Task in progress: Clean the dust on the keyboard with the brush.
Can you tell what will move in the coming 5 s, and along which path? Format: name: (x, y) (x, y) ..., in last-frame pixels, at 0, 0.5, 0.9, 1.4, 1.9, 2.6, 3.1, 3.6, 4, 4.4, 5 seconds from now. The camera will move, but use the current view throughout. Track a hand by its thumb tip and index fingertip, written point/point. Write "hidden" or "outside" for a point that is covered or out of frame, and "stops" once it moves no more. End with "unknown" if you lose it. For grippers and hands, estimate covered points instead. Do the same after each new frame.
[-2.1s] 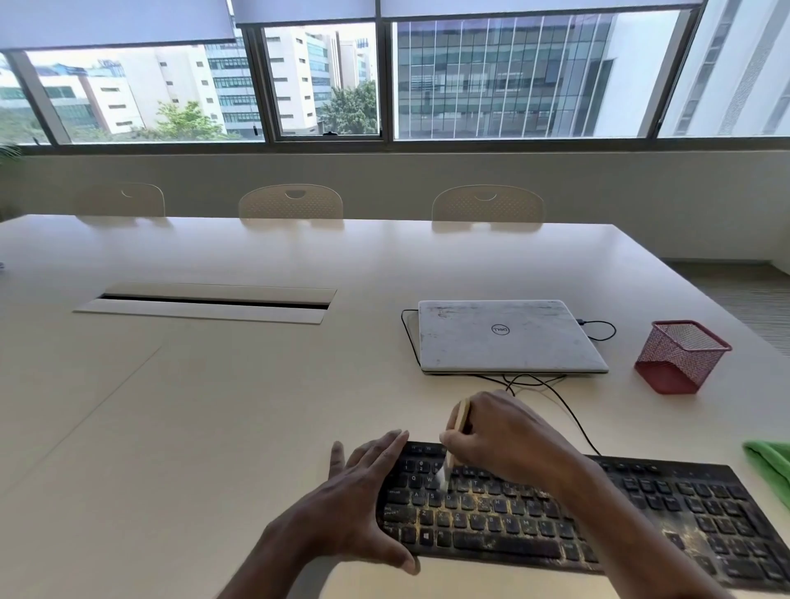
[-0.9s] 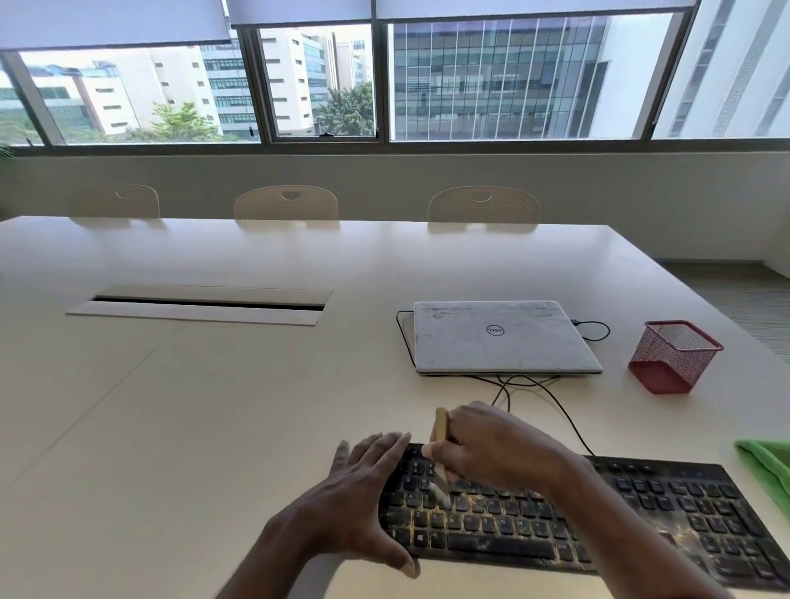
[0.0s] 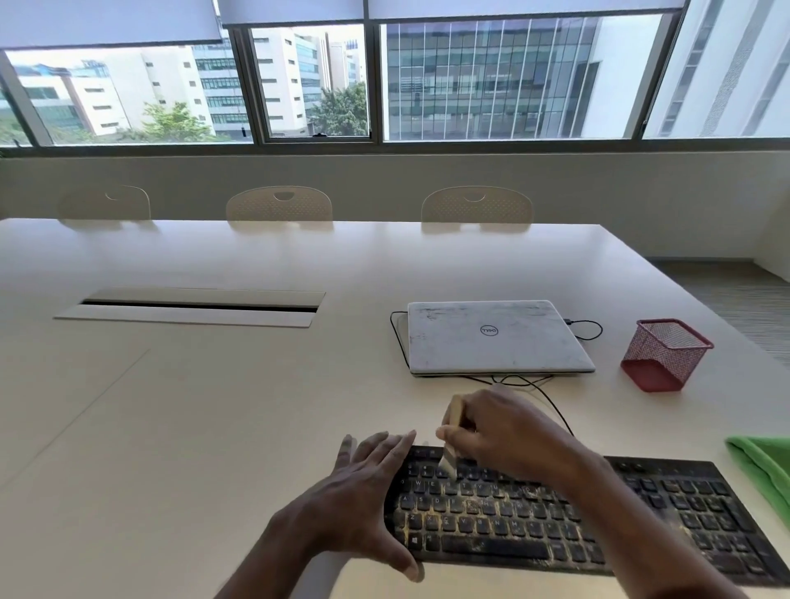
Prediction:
small wooden-handled brush: (452, 437) (449, 451) (451, 453) (438, 451) (458, 463) (449, 453) (448, 447) (438, 458) (439, 447) (458, 450) (468, 455)
left hand: (423, 565)/(412, 422) (427, 563)/(415, 422) (428, 564)/(415, 422) (428, 567)/(417, 424) (427, 565)/(416, 423) (427, 563)/(417, 423) (427, 564)/(416, 423) (428, 565)/(418, 423) (427, 566)/(417, 423) (429, 563)/(419, 422) (443, 567)/(435, 423)
right hand: (436, 433)/(456, 447) (434, 441)/(461, 465) (434, 441)/(462, 464) (423, 451)/(425, 462) (445, 463)/(463, 475) (429, 436)/(455, 460) (426, 444)/(450, 450) (414, 457)/(440, 460) (417, 446)/(441, 451) (445, 456)/(449, 462) (454, 446)/(470, 462)

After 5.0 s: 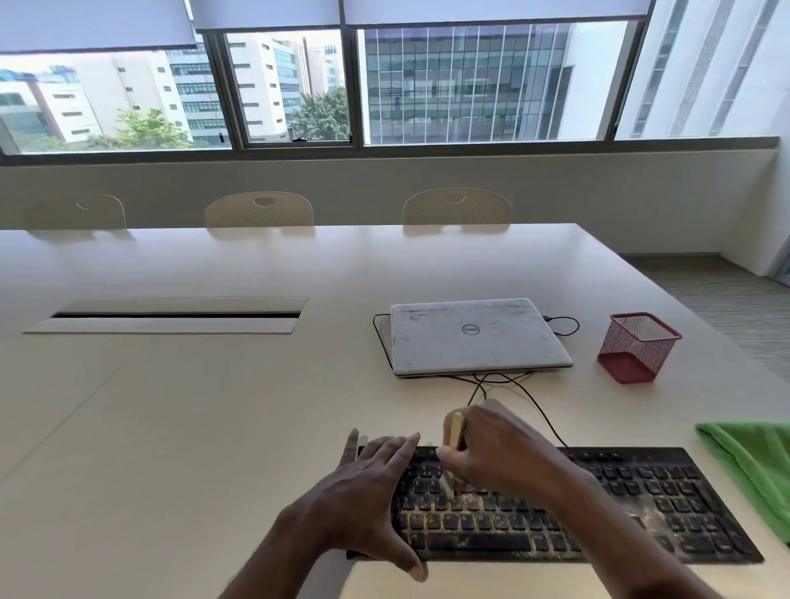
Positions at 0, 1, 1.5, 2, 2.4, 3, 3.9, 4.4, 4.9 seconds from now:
small wooden-handled brush: (451, 452) (463, 460) (451, 442) (454, 453) (470, 448) (466, 453) (478, 460) (482, 443) (484, 461)
left hand: (430, 564)/(418, 422) (429, 566)/(415, 422) (430, 566)/(415, 422) (429, 564)/(415, 423) (433, 565)/(419, 423) (443, 565)/(430, 421) (443, 566)/(431, 422) (449, 566)/(437, 424) (453, 565)/(442, 423)
right hand: (436, 444)/(452, 459) (454, 460)/(465, 474) (437, 437)/(450, 456) (439, 442)/(455, 459) (459, 450)/(471, 464) (455, 440)/(471, 460) (470, 462)/(485, 478) (473, 437)/(487, 460) (477, 464)/(486, 477)

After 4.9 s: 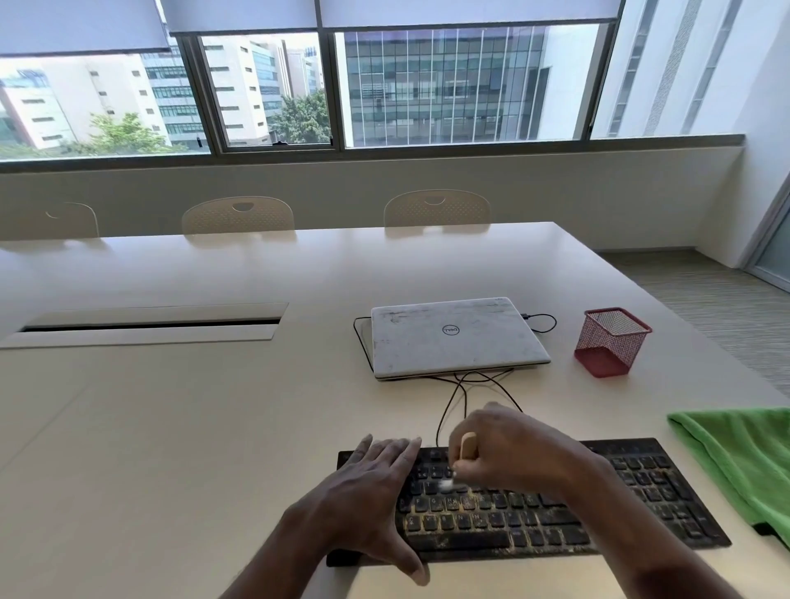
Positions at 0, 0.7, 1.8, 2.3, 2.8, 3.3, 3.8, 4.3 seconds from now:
small wooden-handled brush: (462, 461) (466, 455) (481, 437) (483, 453) (482, 447) (490, 448) (492, 444) (494, 459)
left hand: (434, 567)/(421, 424) (443, 566)/(432, 424) (458, 566)/(450, 425) (456, 564)/(448, 424) (457, 564)/(449, 424) (462, 565)/(454, 425) stops
right hand: (454, 464)/(464, 477) (454, 452)/(474, 470) (472, 436)/(481, 455) (470, 451)/(486, 466) (471, 452)/(480, 462) (481, 448)/(494, 462) (479, 441)/(493, 456) (484, 466)/(492, 472)

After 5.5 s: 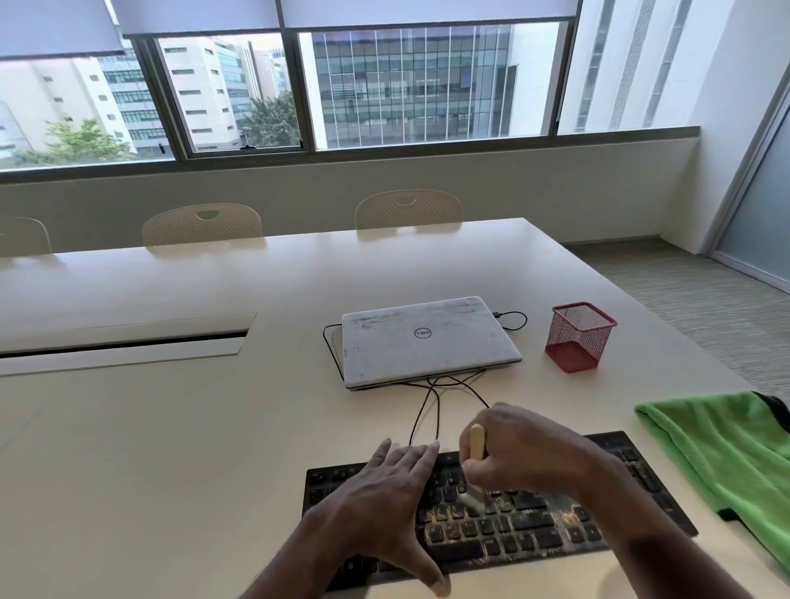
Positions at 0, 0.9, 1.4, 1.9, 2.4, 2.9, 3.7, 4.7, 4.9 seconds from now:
small wooden-handled brush: (475, 466) (497, 440) (499, 452) (484, 451) (489, 467) (514, 440) (513, 471) (520, 467) (535, 454)
left hand: (450, 577)/(438, 429) (455, 579)/(444, 432) (462, 578)/(449, 431) (463, 576)/(449, 429) (463, 579)/(449, 430) (472, 577)/(456, 430) (487, 577)/(466, 430) (495, 573)/(475, 428) (500, 572)/(479, 428)
right hand: (460, 464)/(475, 480) (485, 440)/(491, 455) (487, 448)/(502, 464) (473, 450)/(483, 469) (477, 468)/(490, 485) (503, 438)/(507, 454) (501, 472)/(510, 484) (507, 471)/(517, 483) (520, 456)/(533, 472)

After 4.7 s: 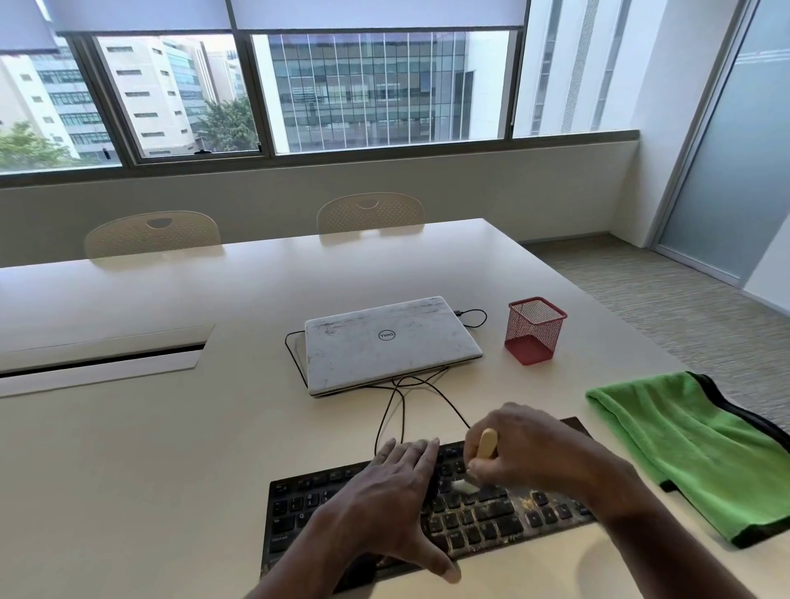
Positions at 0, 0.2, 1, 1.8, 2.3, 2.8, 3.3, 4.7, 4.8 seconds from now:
small wooden-handled brush: (479, 459) (492, 445) (519, 440) (347, 471) (310, 490) (301, 502) (262, 507) (287, 520) (294, 512)
left hand: (460, 564)/(438, 425) (465, 563)/(441, 425) (485, 564)/(461, 426) outside/(282, 457) outside/(273, 462) outside/(274, 460) outside/(270, 456) outside/(274, 455) outside/(277, 457)
right hand: (467, 464)/(477, 475) (479, 449)/(490, 462) (504, 439)/(512, 453) (343, 469)/(334, 466) (299, 492)/(299, 505) (289, 505)/(289, 520) (255, 508)/(254, 521) (278, 530)/(275, 545) (285, 522)/(284, 534)

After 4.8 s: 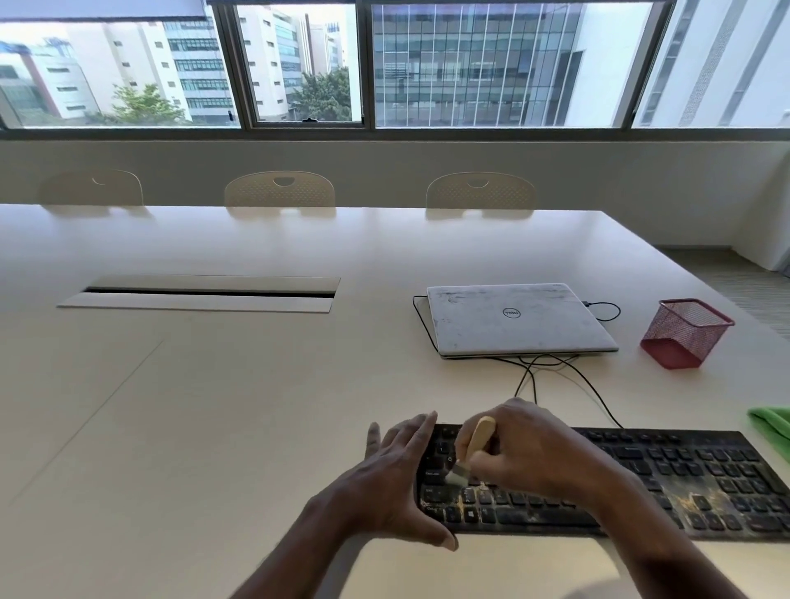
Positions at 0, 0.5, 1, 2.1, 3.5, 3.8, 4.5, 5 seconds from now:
small wooden-handled brush: (472, 451) (467, 441) (473, 453) (491, 450) (521, 456) (526, 434) (533, 457) (529, 434)
left hand: (459, 538)/(429, 402) (466, 536)/(432, 399) (471, 539)/(439, 398) (490, 542)/(457, 399) (494, 543)/(465, 403) (500, 543)/(472, 402) (506, 543)/(478, 403) (506, 543)/(478, 402)
right hand: (464, 457)/(463, 467) (456, 446)/(462, 458) (470, 455)/(466, 468) (480, 451)/(497, 467) (513, 459)/(517, 471) (515, 440)/(518, 454) (524, 460)/(526, 474) (518, 435)/(520, 448)

